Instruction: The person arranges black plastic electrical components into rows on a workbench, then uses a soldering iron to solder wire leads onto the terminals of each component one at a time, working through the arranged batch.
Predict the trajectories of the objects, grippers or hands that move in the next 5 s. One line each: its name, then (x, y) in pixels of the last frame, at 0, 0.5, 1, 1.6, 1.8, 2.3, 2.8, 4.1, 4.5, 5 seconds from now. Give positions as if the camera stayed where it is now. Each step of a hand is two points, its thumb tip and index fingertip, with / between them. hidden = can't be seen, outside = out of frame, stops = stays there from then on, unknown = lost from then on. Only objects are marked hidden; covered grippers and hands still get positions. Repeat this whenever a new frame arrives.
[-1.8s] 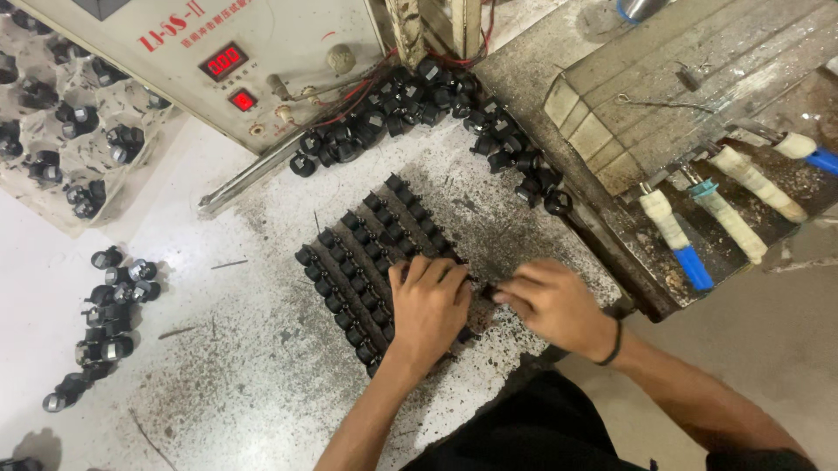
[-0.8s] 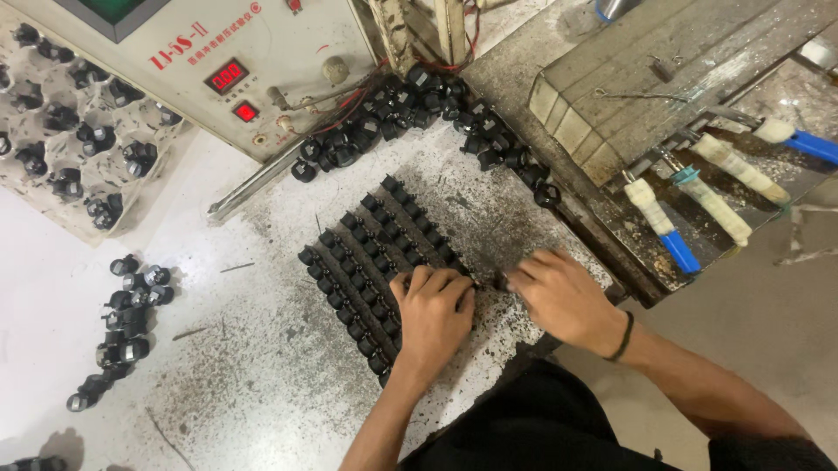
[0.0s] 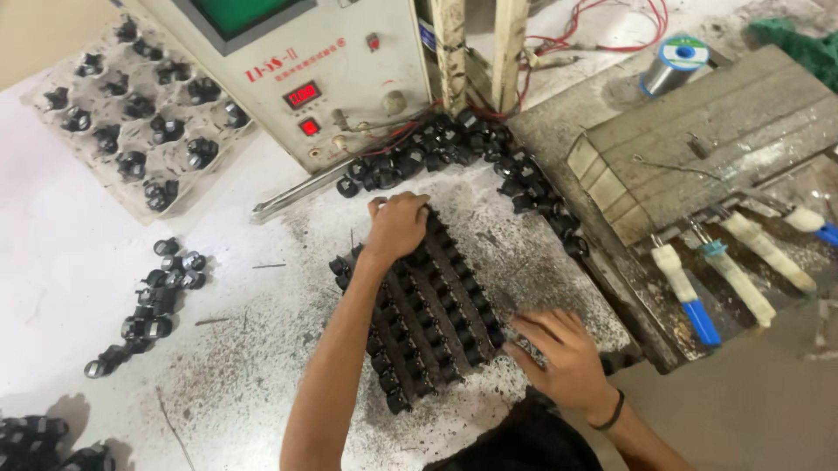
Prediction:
blue-handled soldering iron with tape wrap: (680, 284) (680, 284) (680, 284) (680, 284) (680, 284) (680, 284) (680, 284) (680, 284) (700, 289) (574, 347)
thin silver solder wire: hidden hidden hidden hidden outside outside (570, 416) (598, 438) (596, 447) (590, 359)
left hand: (430, 203)/(435, 191) (274, 390)/(240, 373) outside outside outside outside (533, 441)/(538, 439) (587, 438)/(594, 435) (577, 447)/(587, 443) (580, 370)/(588, 366)
right hand: (506, 349)/(513, 324) (521, 308)/(516, 298) (327, 454)/(297, 459) (399, 426)/(383, 422) (421, 430)/(408, 423) (499, 395)/(498, 381) (615, 407)/(612, 398) (705, 262)/(726, 250) (677, 308)/(701, 300) (583, 425)/(600, 420)

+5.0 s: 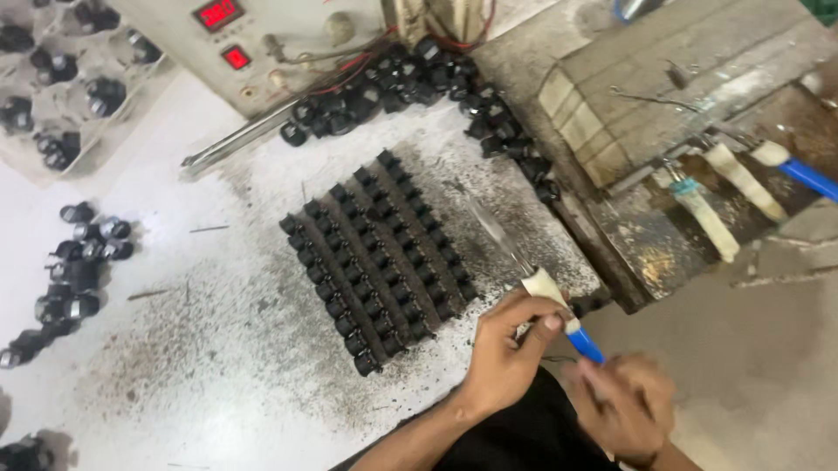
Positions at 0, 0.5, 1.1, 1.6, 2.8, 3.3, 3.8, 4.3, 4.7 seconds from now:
blue-handled soldering iron with tape wrap: (553, 301) (637, 318) (631, 348) (611, 342) (596, 286) (552, 299) (592, 273) (532, 292) (580, 249)
thin silver solder wire: (566, 310) (476, 306) (489, 312) hidden (444, 256) (451, 255) (457, 255) (449, 243) (442, 234)
left hand: (555, 322)/(563, 317) (457, 337)/(468, 310) (473, 343)/(478, 314) (469, 333)/(476, 307) (434, 290)/(430, 265) (475, 314)/(475, 290) (432, 286)/(440, 248) (464, 303)/(466, 268) (416, 265)/(425, 230)
right hand: (555, 374)/(573, 367) (643, 334)/(629, 308) (632, 357)/(632, 331) (612, 353)/(616, 324) (620, 306)/(610, 287) (571, 325)/(578, 297) (613, 298)/(608, 281) (556, 321)/(560, 284) (605, 279)/(602, 263)

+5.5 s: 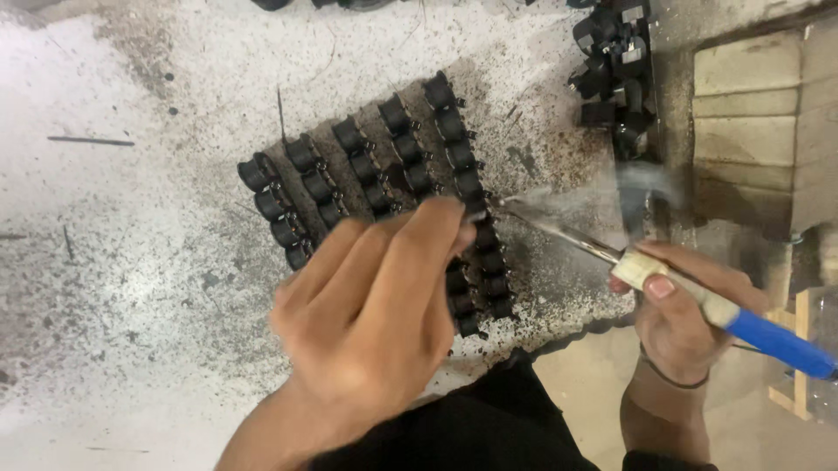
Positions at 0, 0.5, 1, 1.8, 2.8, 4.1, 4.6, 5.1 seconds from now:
blue-handled soldering iron with tape wrap: (683, 293) (648, 321) (669, 259) (690, 233) (681, 194) (622, 171) (610, 172) (667, 158)
thin silver solder wire: (479, 216) (476, 182) (474, 157) hidden (467, 118) (404, 115) (434, 109) (424, 5)
left hand: (443, 225)/(444, 206) (463, 234)/(477, 208) (427, 176)/(457, 138) (439, 181)/(458, 161) (415, 127)/(441, 132) (371, 146)/(385, 109) (408, 151)/(415, 126) (381, 83)/(382, 73)
right hand: (663, 287)/(649, 259) (601, 295)/(610, 265) (641, 248)/(631, 222) (648, 206)/(638, 181) (641, 168)/(636, 147) (586, 155)/(584, 125) (554, 150)/(563, 118) (640, 131)/(637, 103)

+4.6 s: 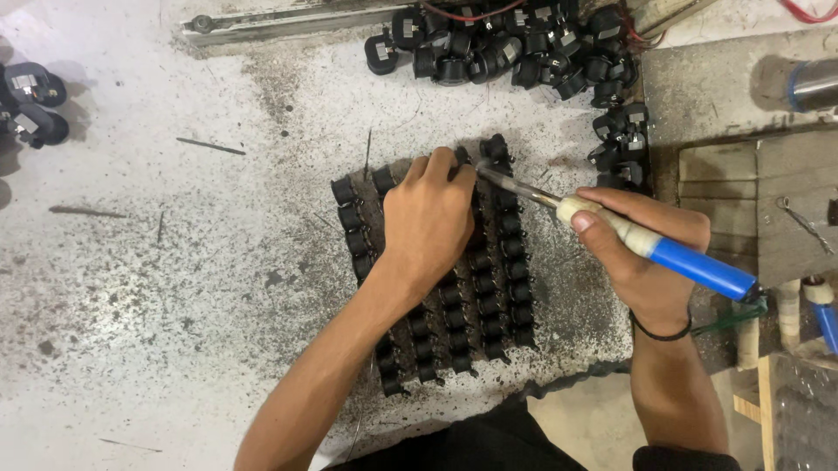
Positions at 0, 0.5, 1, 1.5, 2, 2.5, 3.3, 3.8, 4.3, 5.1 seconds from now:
blue-handled soldering iron with tape wrap: (621, 233) (662, 229) (641, 228) (647, 252) (624, 268) (625, 264) (631, 294) (612, 299) (617, 294) (637, 320)
thin silver solder wire: (477, 170) (521, 98) (500, 156) (460, 200) (477, 194) (484, 192) (471, 221) (481, 215) (481, 215) (483, 233)
left hand: (449, 200)/(458, 181) (480, 141)/(482, 135) (475, 173)/(486, 164) (431, 221)/(447, 196) (451, 213)/(462, 200) (457, 219)/(466, 203) (438, 242)/(459, 213) (453, 243)/(462, 226) (452, 233)/(466, 217) (461, 202)/(455, 145)
right hand: (577, 212)/(584, 189) (642, 206)/(638, 186) (606, 218)/(613, 194) (621, 232)/(622, 214) (596, 248)/(596, 223) (587, 242)/(597, 217) (604, 277)/(605, 260) (573, 277)/(586, 251) (578, 274)/(588, 252) (607, 302)/(615, 279)

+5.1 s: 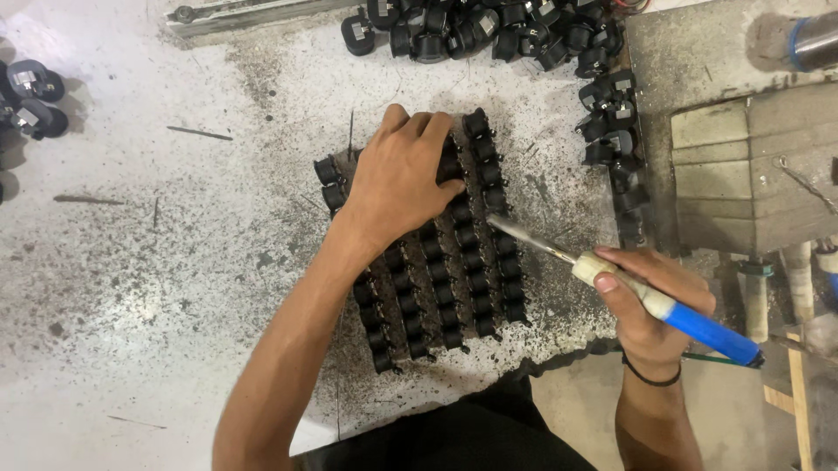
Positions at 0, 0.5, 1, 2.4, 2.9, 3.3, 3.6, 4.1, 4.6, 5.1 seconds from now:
blue-handled soldering iron with tape wrap: (632, 292) (630, 299) (604, 304) (620, 326) (640, 327) (632, 353) (623, 357) (591, 374) (640, 383) (593, 406)
thin silver solder wire: (475, 212) (477, 222) hidden (482, 244) (454, 241) (484, 274) (475, 267) (479, 282) (483, 297) (482, 301)
left hand: (452, 183)/(442, 125) (450, 236)/(463, 218) (453, 248)/(467, 223) (456, 275)/(468, 251) (438, 267)/(446, 247) (461, 296)/(474, 272) (455, 282)/(462, 267) (476, 284)/(479, 271) (460, 316)/(472, 291) (477, 318)/(486, 290)
right hand: (601, 275)/(609, 252) (598, 281)/(604, 255) (562, 279)/(574, 250) (581, 302)/(594, 276) (613, 303)/(613, 279) (598, 333)/(608, 305) (584, 339)/(597, 307) (553, 352)/(567, 328) (607, 364)/(616, 341) (560, 374)/(576, 345)

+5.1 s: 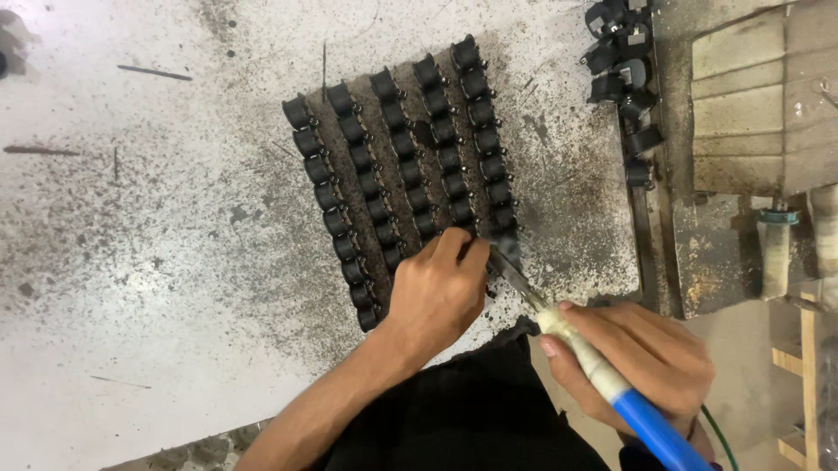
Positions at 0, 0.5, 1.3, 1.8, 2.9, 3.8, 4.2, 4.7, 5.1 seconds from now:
blue-handled soldering iron with tape wrap: (592, 364) (638, 353) (612, 382) (646, 405) (617, 411) (625, 419) (621, 396) (611, 395) (585, 403)
thin silver solder wire: (476, 257) (475, 260) (488, 272) (481, 295) (452, 304) (446, 315) (446, 284) (457, 284) (470, 282)
left hand: (472, 276)/(481, 245) (459, 281)/(463, 258) (477, 283)/(483, 263) (463, 316)/(473, 298) (436, 322)/(443, 303) (431, 334)/(436, 314) (417, 310)/(432, 279) (431, 305)/(441, 280) (441, 308)/(454, 282)
right hand: (558, 331)/(576, 300) (604, 339)/(615, 308) (564, 375)/(573, 369) (614, 383)/(629, 355) (588, 393)/(599, 361) (584, 391)/(594, 367) (587, 373)/(601, 344) (575, 369)/(597, 338) (537, 372)/(539, 378)

